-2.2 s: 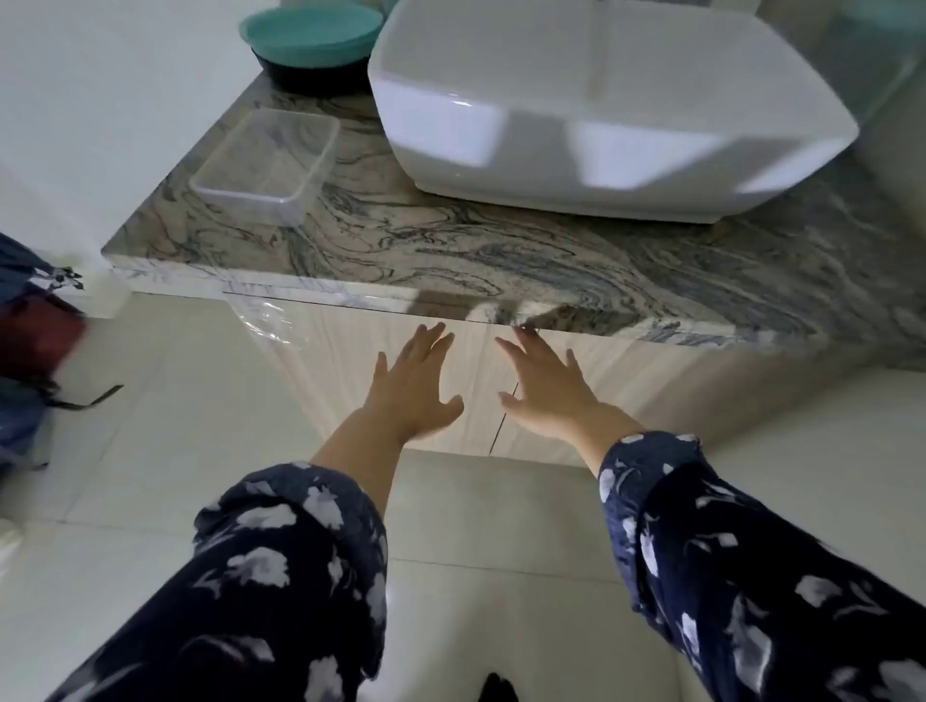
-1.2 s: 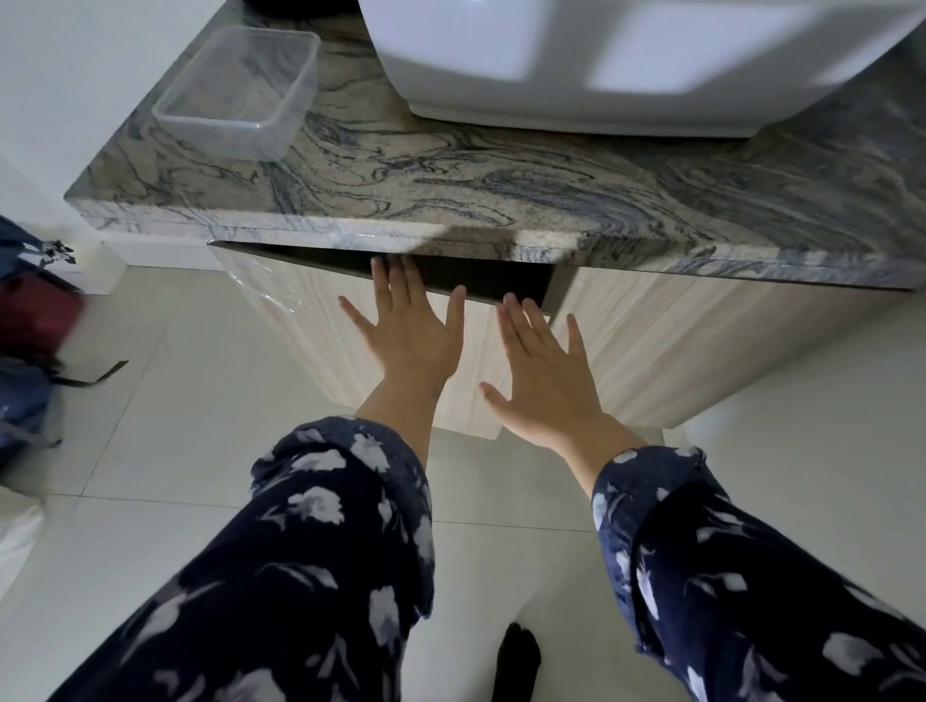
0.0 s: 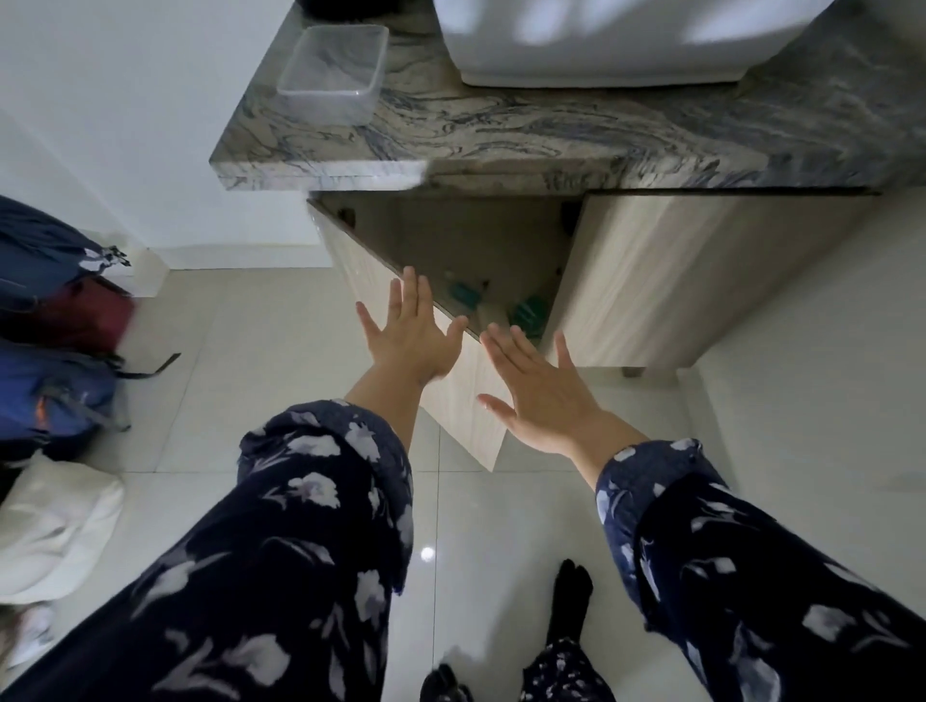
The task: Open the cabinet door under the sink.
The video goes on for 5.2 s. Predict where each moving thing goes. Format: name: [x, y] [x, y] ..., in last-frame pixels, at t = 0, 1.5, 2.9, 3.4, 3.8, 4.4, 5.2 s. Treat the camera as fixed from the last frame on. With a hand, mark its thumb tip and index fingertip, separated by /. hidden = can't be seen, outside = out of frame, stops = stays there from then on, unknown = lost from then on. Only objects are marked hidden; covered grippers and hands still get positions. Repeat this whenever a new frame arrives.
wooden cabinet door: [405, 321] [267, 387] stops
wooden cabinet door: [687, 275] [687, 275] [713, 277] [710, 329] [791, 318] [820, 357] [823, 337]
left hand: [463, 313]/[422, 272] [401, 357]/[398, 331] [622, 300]/[589, 238] [706, 415]/[677, 345] [834, 529]/[843, 444] outside/[922, 489] [637, 388]/[625, 373]
right hand: [478, 391]/[486, 326] [446, 376]/[452, 340] [632, 262]/[647, 221] [700, 297]/[730, 256] [833, 385]/[860, 335] outside [692, 384]/[683, 370]

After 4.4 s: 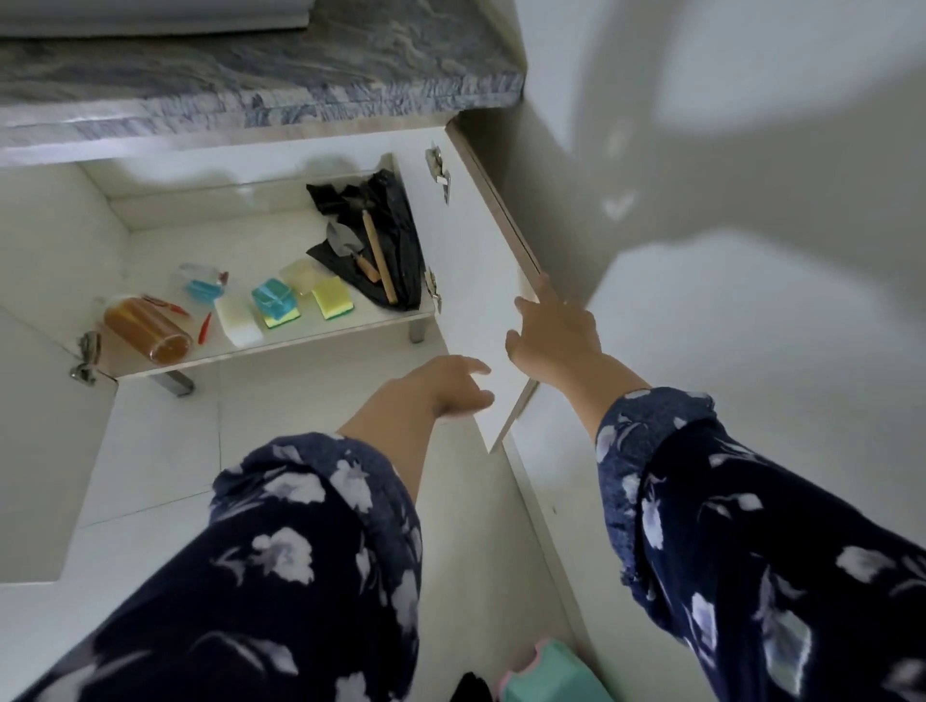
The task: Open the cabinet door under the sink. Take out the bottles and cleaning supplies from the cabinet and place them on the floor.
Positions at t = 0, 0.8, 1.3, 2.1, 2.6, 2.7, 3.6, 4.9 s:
wooden cabinet door: [485, 282] [557, 274] stops
large orange pump bottle: [146, 329] [146, 329] [146, 329] [148, 328] [153, 331] [153, 335] [189, 435] [182, 427]
left hand: [488, 391]/[489, 366] [244, 337]/[252, 327] [81, 327]/[92, 317] [154, 336]/[133, 332] [165, 339]/[138, 333] [172, 346]/[139, 337] [221, 445]/[153, 441] [227, 445]/[172, 436]
right hand: [517, 331]/[520, 302] [294, 321]/[305, 312] [126, 315]/[140, 311] [144, 323]/[149, 311] [132, 329]/[138, 301] [135, 336]/[135, 305] [190, 447]/[170, 402] [214, 433]/[197, 403]

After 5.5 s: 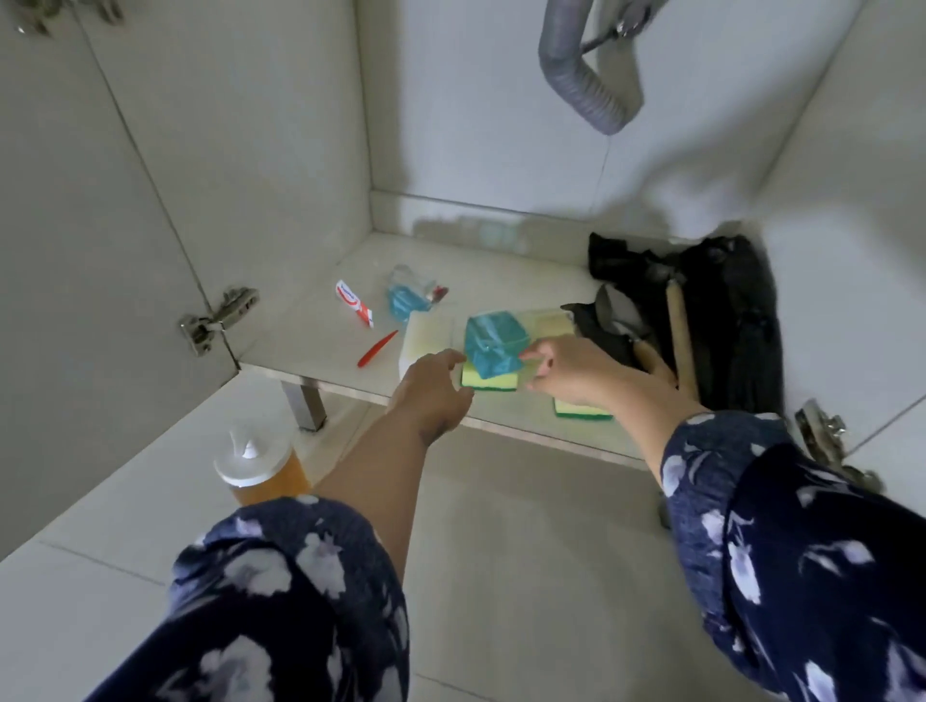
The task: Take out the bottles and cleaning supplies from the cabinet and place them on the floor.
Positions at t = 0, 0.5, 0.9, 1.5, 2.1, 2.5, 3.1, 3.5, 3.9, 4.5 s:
square blue pump bottle: [496, 343] [496, 343] [502, 343] [384, 328] [11, 584] [57, 667] [106, 638] [121, 651] [127, 629] [60, 661]
pale yellow pump bottle: [547, 326] [547, 326] [544, 335] [462, 291] [140, 505] [173, 580] [204, 564] [218, 568] [217, 561] [216, 556]
left hand: [472, 387]/[463, 353] [534, 331]/[488, 318] [525, 333]/[481, 306] [405, 340]/[350, 293] [75, 573]/outside [110, 650]/[14, 645] [163, 635]/[75, 628] [182, 653]/[79, 669] [188, 619]/[112, 637] [156, 602]/[134, 559]
right hand: [529, 385]/[517, 357] [525, 303]/[546, 301] [524, 318]/[548, 310] [440, 306]/[480, 252] [114, 530]/[146, 441] [146, 612]/[180, 535] [187, 601]/[209, 531] [208, 607]/[236, 537] [197, 609]/[235, 541] [249, 588]/[270, 524]

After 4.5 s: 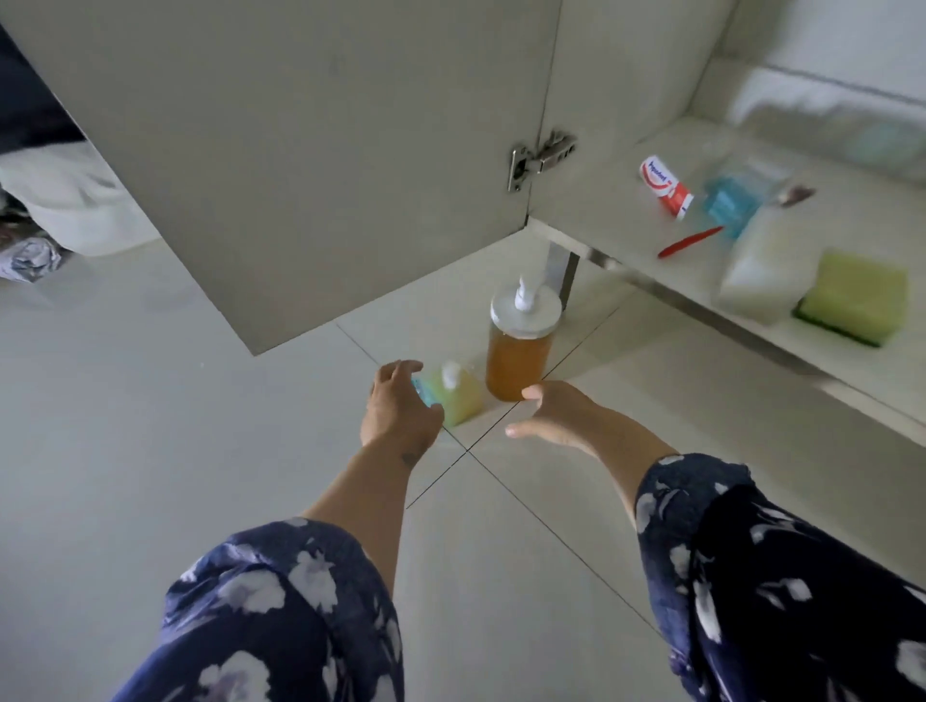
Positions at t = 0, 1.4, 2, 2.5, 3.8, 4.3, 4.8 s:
red and white toothpaste tube: [666, 187] hidden [552, 279] [394, 483] [367, 477] stops
red toothbrush: [705, 236] [697, 250] [580, 355] [456, 526] hidden hidden hidden
left hand: [432, 403]/[420, 361] [647, 164]/[634, 174] [546, 281]/[565, 241] [389, 491]/[387, 452] [501, 385]/[502, 367] [762, 224]/[742, 215] [774, 191]/[714, 178]
right hand: [506, 429]/[525, 384] [765, 179]/[769, 166] [597, 257]/[591, 248] [452, 430]/[435, 428] [577, 373]/[575, 356] [845, 243]/[840, 237] [767, 164]/[766, 155]

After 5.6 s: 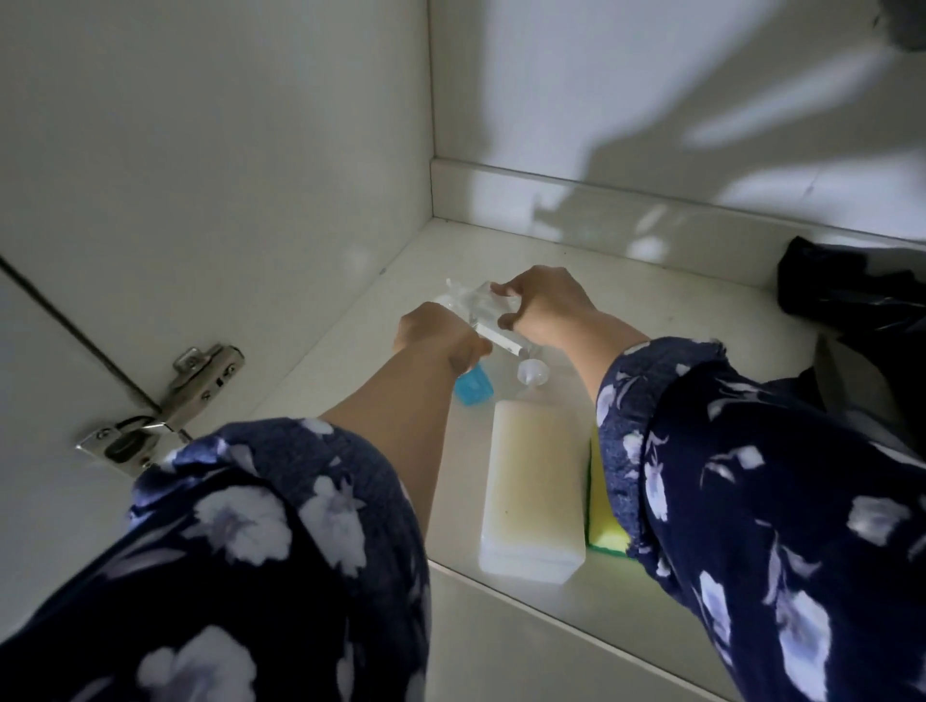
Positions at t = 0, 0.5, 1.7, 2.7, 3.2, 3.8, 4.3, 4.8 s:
small blue pump bottle: [470, 379] [312, 333] outside outside stops
small clear pump bottle: [492, 316] [401, 318] [421, 687] outside stops
yellow and green sponge: [606, 499] [606, 499] [606, 499] [606, 499] [606, 499] [658, 469] [687, 639] outside
yellow and green sponge: [885, 680] [885, 680] [885, 680] [885, 680] [885, 680] [884, 609] outside outside
left hand: [485, 343]/[457, 336] [328, 343]/[268, 274] outside/[346, 695] outside [722, 582]/[696, 505] [678, 508]/[663, 448] [714, 685]/[684, 592] outside
right hand: [503, 318]/[498, 285] [409, 309]/[412, 259] outside/[452, 674] outside [797, 606]/[814, 535] [784, 586]/[804, 515] [781, 684]/[809, 588] outside

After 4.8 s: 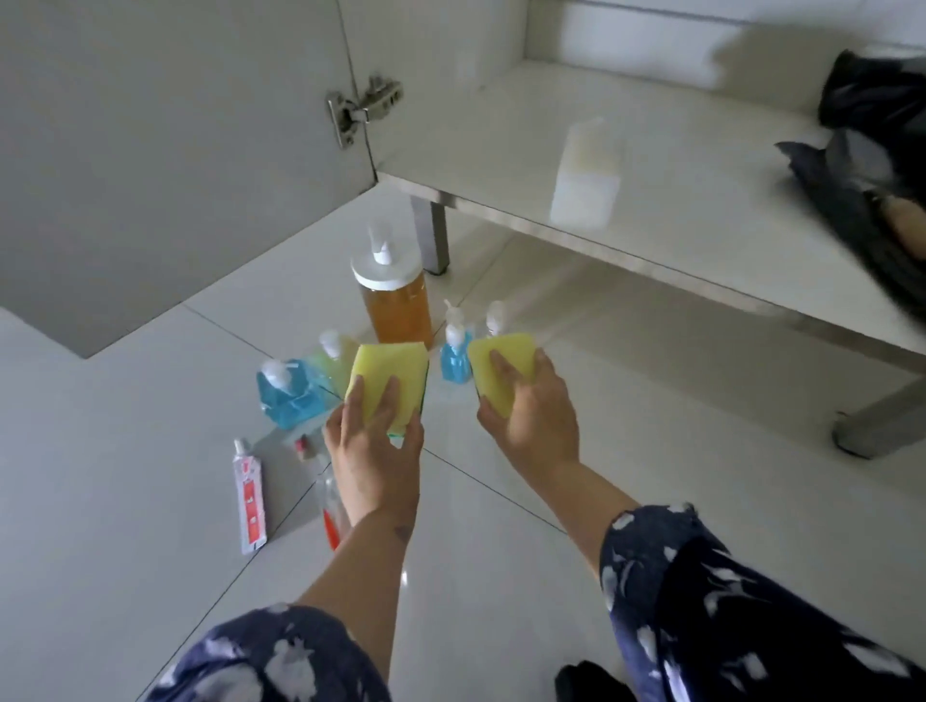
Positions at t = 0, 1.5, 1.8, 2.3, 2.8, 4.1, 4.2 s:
yellow and green sponge: [388, 384] hidden hidden hidden hidden [344, 422] [344, 422]
yellow and green sponge: [502, 369] hidden hidden hidden hidden [427, 415] [427, 415]
square white pump bottle: [587, 174] [587, 174] [599, 173] [597, 165] [594, 149] [361, 467] [370, 468]
left hand: [417, 421]/[394, 385] [609, 161]/[576, 136] [635, 149]/[601, 109] [625, 144]/[589, 93] [641, 139]/[563, 70] [326, 555]/[311, 518] [320, 550]/[310, 510]
right hand: [483, 396]/[498, 346] [659, 220]/[652, 220] [628, 204]/[620, 181] [625, 204]/[617, 181] [596, 111]/[599, 151] [352, 500]/[378, 433] [366, 508]/[385, 429]

